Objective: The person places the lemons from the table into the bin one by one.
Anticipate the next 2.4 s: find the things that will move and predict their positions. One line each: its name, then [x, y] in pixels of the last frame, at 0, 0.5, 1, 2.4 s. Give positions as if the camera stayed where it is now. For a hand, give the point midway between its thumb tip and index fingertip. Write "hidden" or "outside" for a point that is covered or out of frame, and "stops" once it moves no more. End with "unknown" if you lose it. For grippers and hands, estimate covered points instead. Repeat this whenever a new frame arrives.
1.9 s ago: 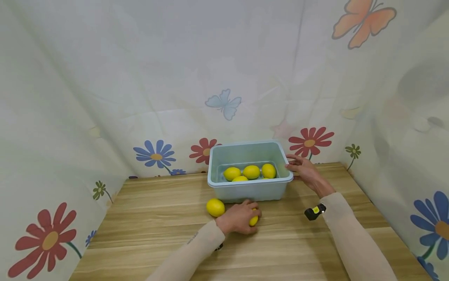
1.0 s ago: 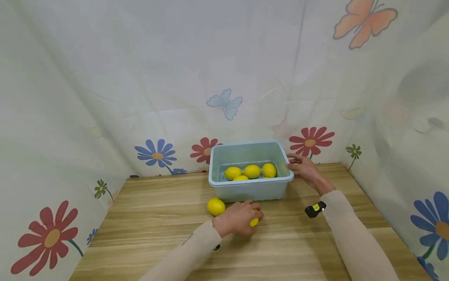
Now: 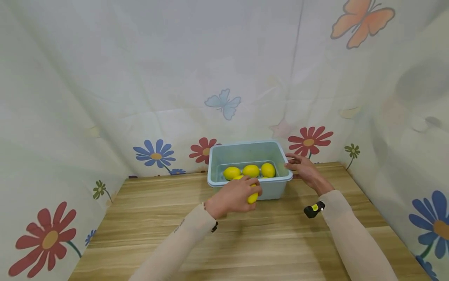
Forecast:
yellow lemon: [251, 196] [250, 177] [245, 156] [243, 146]
left hand: [252, 198] [251, 179] [247, 161] [244, 153]

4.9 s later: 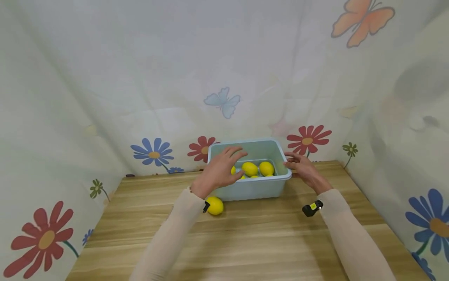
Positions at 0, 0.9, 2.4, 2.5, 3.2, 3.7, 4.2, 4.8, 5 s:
yellow lemon: [215, 205] [215, 205] [216, 208] [216, 209] [214, 220] [218, 218] [225, 209] [226, 181] [227, 175]
left hand: [241, 163] [226, 196] [218, 209] [218, 210] [217, 221] [221, 220] [228, 210] [229, 183] [230, 177]

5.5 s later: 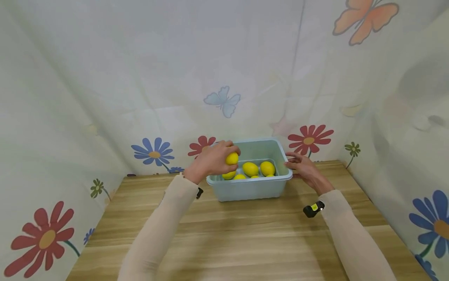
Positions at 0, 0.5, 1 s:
yellow lemon: [231, 158] [237, 148] [241, 144]
left hand: [234, 162] [239, 153] [242, 149]

